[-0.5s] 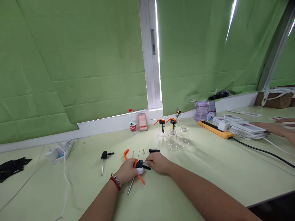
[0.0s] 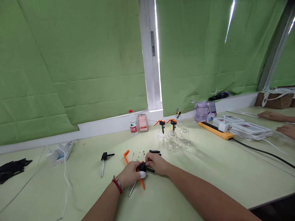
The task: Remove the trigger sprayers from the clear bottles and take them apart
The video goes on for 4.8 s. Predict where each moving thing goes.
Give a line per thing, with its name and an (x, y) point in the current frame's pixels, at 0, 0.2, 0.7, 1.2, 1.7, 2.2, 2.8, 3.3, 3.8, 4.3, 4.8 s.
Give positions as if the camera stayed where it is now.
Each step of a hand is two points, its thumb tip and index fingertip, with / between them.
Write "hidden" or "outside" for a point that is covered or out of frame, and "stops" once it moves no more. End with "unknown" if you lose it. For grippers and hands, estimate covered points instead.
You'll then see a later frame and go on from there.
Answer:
black sprayer head with metal spout: (142, 167) (143, 167) (144, 171) (145, 169) (145, 170) (147, 163) (150, 154) (148, 155) (117, 157) (88, 159) (92, 159)
orange trigger lever: (142, 182) (141, 182) (140, 181) (141, 180) (141, 181) (145, 178) (120, 157) (123, 157) (120, 154) stops
thin metal piston rod: (145, 161) (145, 160) (137, 156) (130, 153) (134, 155) (133, 157) stops
left hand: (144, 175)/(142, 173) (145, 175)/(144, 172) (141, 162)/(142, 162) (125, 155)/(127, 156) (131, 158)/(132, 162) (148, 170)/(147, 162) (121, 154)/(122, 158) (128, 153)/(128, 153) unknown
right hand: (148, 165)/(147, 164) (148, 169)/(143, 161) (145, 176)/(140, 169) (146, 173)/(143, 167) (146, 174)/(142, 167) (149, 169)/(144, 158) (153, 155)/(151, 151) (150, 157)/(150, 153) (149, 154)/(148, 150) (151, 149)/(150, 145) (172, 122)/(170, 118)

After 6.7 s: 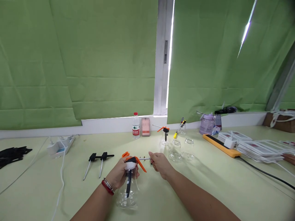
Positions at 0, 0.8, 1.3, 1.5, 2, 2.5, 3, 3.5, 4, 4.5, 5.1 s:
black sprayer head with metal spout: (132, 161) (129, 160) (127, 160) (128, 160) (126, 159) (122, 157) (122, 158) (122, 158) (123, 158) (121, 156) (125, 158)
clear bottle: (128, 192) (126, 185) (125, 185) (125, 186) (124, 183) (123, 178) (124, 180) (124, 181) (124, 179) (129, 173) (142, 163)
orange trigger lever: (141, 164) (137, 164) (136, 163) (137, 164) (136, 162) (131, 158) (132, 159) (132, 159) (132, 159) (129, 152) (130, 147)
black pump tube: (129, 184) (126, 181) (125, 181) (126, 181) (125, 179) (123, 175) (123, 177) (123, 177) (123, 177) (126, 169) (137, 161)
small brass nozzle tip: (150, 158) (148, 158) (147, 157) (147, 157) (148, 155) (145, 157) stops
left hand: (136, 165)/(137, 164) (132, 160)/(133, 160) (132, 160)/(131, 161) (132, 160)/(132, 161) (130, 160)/(130, 159) (126, 157)/(125, 158) (126, 158)/(126, 158) (126, 158)/(126, 158) (127, 158)/(126, 157) (124, 153)/(124, 153) (128, 150)/(130, 157)
right hand: (149, 151)/(152, 161) (147, 153)/(149, 160) (147, 155)/(148, 158) (146, 156)/(148, 158) (148, 157)/(149, 156) (148, 164)/(145, 167) (150, 160)/(150, 155) (150, 159)/(150, 151) (139, 171)/(137, 162) (139, 167)/(138, 164) (142, 159)/(144, 160)

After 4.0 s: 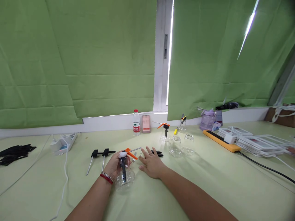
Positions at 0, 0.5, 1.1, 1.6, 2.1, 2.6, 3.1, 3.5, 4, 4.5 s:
clear bottle: (125, 174) (130, 168) (142, 159) (142, 160) (142, 158) (141, 161) (142, 162) (164, 155) (193, 156) (193, 155)
orange trigger lever: (132, 155) (129, 149) (130, 143) (130, 143) (129, 144) (129, 143) (132, 147) (125, 144) (129, 146) (130, 147)
black pump tube: (124, 172) (127, 165) (137, 157) (136, 158) (139, 157) (135, 158) (137, 159) (134, 153) (139, 156) (139, 157)
left hand: (128, 154)/(127, 154) (125, 150)/(125, 149) (129, 146)/(131, 153) (130, 147)/(128, 157) (127, 146)/(126, 157) (128, 147)/(127, 158) (129, 147)/(130, 159) (124, 147)/(124, 157) (129, 149)/(129, 159) (129, 148)/(128, 160)
right hand: (139, 166)/(138, 158) (140, 162)/(138, 159) (142, 154)/(144, 155) (144, 172)/(139, 155) (147, 167)/(143, 149) (144, 172)/(140, 154) (145, 170)/(139, 164) (169, 163)/(168, 154) (192, 164)/(199, 155) (188, 159)/(200, 144)

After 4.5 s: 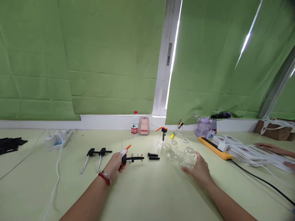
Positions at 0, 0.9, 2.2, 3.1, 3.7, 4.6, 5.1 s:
black sprayer head with metal spout: (124, 159) (133, 156) (132, 163) (132, 163) (132, 163) (130, 163) (135, 168)
orange trigger lever: (128, 147) (135, 170) (136, 176) (136, 176) (135, 175) (133, 175) (132, 185)
black pump tube: (137, 158) (142, 157) (139, 164) (139, 163) (139, 163) (139, 163) (152, 155)
left hand: (128, 149)/(125, 160) (137, 159)/(133, 158) (138, 165)/(129, 171) (137, 165)/(129, 171) (137, 164)/(128, 170) (134, 165)/(127, 171) (136, 173)/(132, 174)
right hand: (183, 163)/(196, 150) (145, 155)/(145, 161) (143, 165)/(140, 161) (143, 165)/(140, 162) (143, 164)/(140, 162) (145, 164)/(142, 163) (156, 158)/(154, 159)

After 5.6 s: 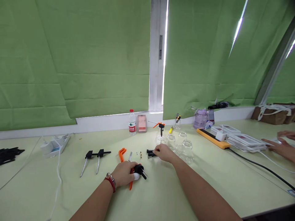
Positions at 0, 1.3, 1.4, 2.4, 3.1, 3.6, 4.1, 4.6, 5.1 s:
black pump tube: (151, 152) (154, 152) (154, 152) (155, 153) (152, 160) (151, 158) (152, 158) (154, 157) (157, 156)
thin metal piston rod: (145, 174) (145, 171) (145, 171) (144, 171) (144, 171) (145, 176) (146, 178) (145, 167) (144, 167)
left hand: (138, 175)/(138, 172) (139, 174)/(139, 168) (139, 174)/(139, 168) (138, 174)/(138, 170) (138, 175)/(139, 169) (137, 180)/(140, 173) (139, 180)/(142, 172) (138, 171)/(139, 164) (138, 171)/(139, 168)
right hand: (154, 151)/(155, 155) (159, 153)/(158, 152) (159, 154)/(159, 152) (160, 155)/(158, 152) (155, 161)/(153, 160) (154, 158)/(154, 158) (154, 158)/(153, 159) (148, 160)/(151, 165) (142, 169)/(146, 173)

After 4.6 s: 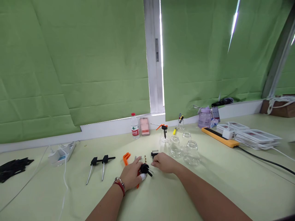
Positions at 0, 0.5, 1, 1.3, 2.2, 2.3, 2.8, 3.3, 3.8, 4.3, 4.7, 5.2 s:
black sprayer head with metal spout: (144, 168) (143, 169) (147, 181) (145, 188) (146, 161) (147, 159) (145, 166) (131, 156) (100, 160) (97, 160) (95, 160) (94, 160)
orange trigger lever: (138, 184) (138, 185) (141, 180) (138, 183) (124, 169) (121, 166) (123, 159) (121, 163) stops
thin metal piston rod: (151, 171) (149, 172) (148, 172) (143, 166) (135, 167) stops
left hand: (143, 176)/(144, 169) (143, 176)/(145, 172) (145, 189)/(151, 183) (145, 196)/(149, 189) (130, 165)/(133, 165) (123, 161)/(125, 160) (124, 160)/(124, 158) (125, 162)/(129, 153) (112, 163)/(110, 159) (108, 162)/(105, 160) (107, 165)/(106, 164) (109, 159)/(107, 156)
right hand: (152, 164)/(157, 169) (148, 173)/(152, 178) (147, 168)/(150, 170) (145, 165)/(146, 166) (145, 157)/(146, 160) (147, 155)/(149, 159) (143, 162)/(146, 165) (144, 158)/(146, 163) (146, 160)/(147, 159) (164, 131)/(162, 126) (162, 132)/(162, 127) (159, 128)/(157, 124)

